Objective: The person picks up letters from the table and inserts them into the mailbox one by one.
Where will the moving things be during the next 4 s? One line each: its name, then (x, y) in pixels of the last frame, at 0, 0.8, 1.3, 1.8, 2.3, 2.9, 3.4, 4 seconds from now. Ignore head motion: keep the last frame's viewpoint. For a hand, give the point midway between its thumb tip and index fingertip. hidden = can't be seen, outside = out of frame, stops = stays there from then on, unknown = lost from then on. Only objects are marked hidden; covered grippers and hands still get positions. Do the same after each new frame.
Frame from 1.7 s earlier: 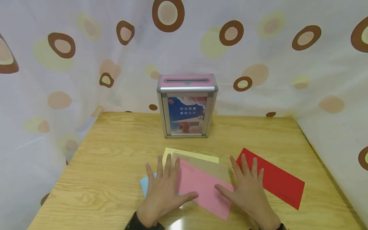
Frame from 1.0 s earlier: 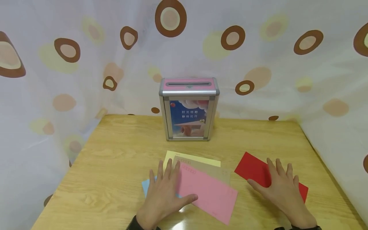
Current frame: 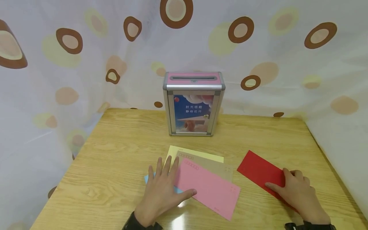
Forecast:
red envelope: (271, 178) (271, 183) (274, 187) (270, 188) (267, 166) (225, 148) (207, 140) (198, 116)
right hand: (275, 175) (278, 181) (279, 182) (280, 175) (279, 158) (243, 144) (227, 138) (223, 114)

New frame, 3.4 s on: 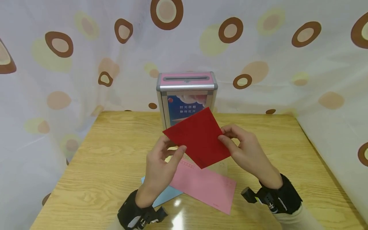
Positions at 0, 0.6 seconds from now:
red envelope: (200, 139) (189, 116)
left hand: (188, 141) (176, 113)
right hand: (221, 137) (216, 113)

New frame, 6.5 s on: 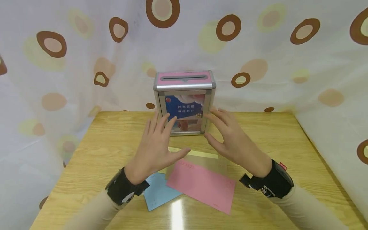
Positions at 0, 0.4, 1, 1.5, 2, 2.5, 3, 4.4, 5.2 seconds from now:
pink envelope: (202, 185) (202, 185) (202, 185) (201, 184) (200, 185) (202, 194) (198, 187) (197, 172) (197, 162)
left hand: (186, 133) (184, 155) (188, 172) (190, 177) (189, 177) (186, 181) (179, 158) (192, 177) (190, 171)
right hand: (209, 125) (217, 151) (216, 173) (216, 176) (218, 181) (220, 188) (218, 187) (215, 172) (214, 144)

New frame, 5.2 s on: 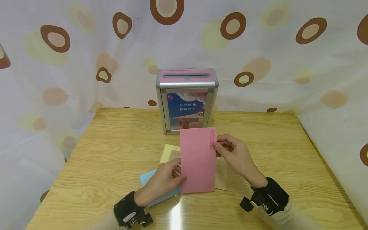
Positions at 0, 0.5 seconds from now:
pink envelope: (198, 161) (198, 133)
left hand: (191, 169) (189, 144)
right hand: (216, 143) (219, 120)

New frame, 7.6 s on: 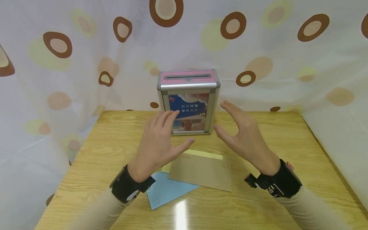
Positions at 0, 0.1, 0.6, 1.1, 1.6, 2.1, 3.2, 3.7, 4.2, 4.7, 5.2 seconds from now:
brown envelope: (200, 171) (200, 171) (200, 171) (200, 171) (200, 171) (202, 175) (196, 168) (195, 168) (195, 159) (198, 161) (195, 161)
left hand: (189, 126) (188, 133) (185, 155) (192, 168) (189, 170) (186, 171) (182, 160) (188, 166) (202, 176) (196, 176) (191, 174)
right hand: (221, 115) (224, 123) (230, 145) (221, 167) (218, 167) (221, 171) (224, 170) (222, 170) (218, 166) (219, 154) (218, 145)

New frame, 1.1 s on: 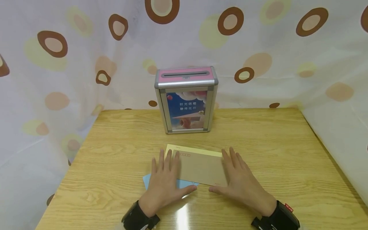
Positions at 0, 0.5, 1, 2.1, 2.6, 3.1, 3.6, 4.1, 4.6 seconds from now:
brown envelope: (200, 168) (200, 168) (201, 173) (195, 167) (194, 166) (194, 157) (196, 159) (193, 159) (189, 143)
left hand: (191, 166) (188, 168) (185, 169) (181, 158) (186, 164) (201, 174) (195, 174) (190, 172) (186, 150)
right hand: (220, 165) (217, 165) (220, 168) (223, 168) (221, 168) (217, 164) (218, 151) (217, 143) (216, 133)

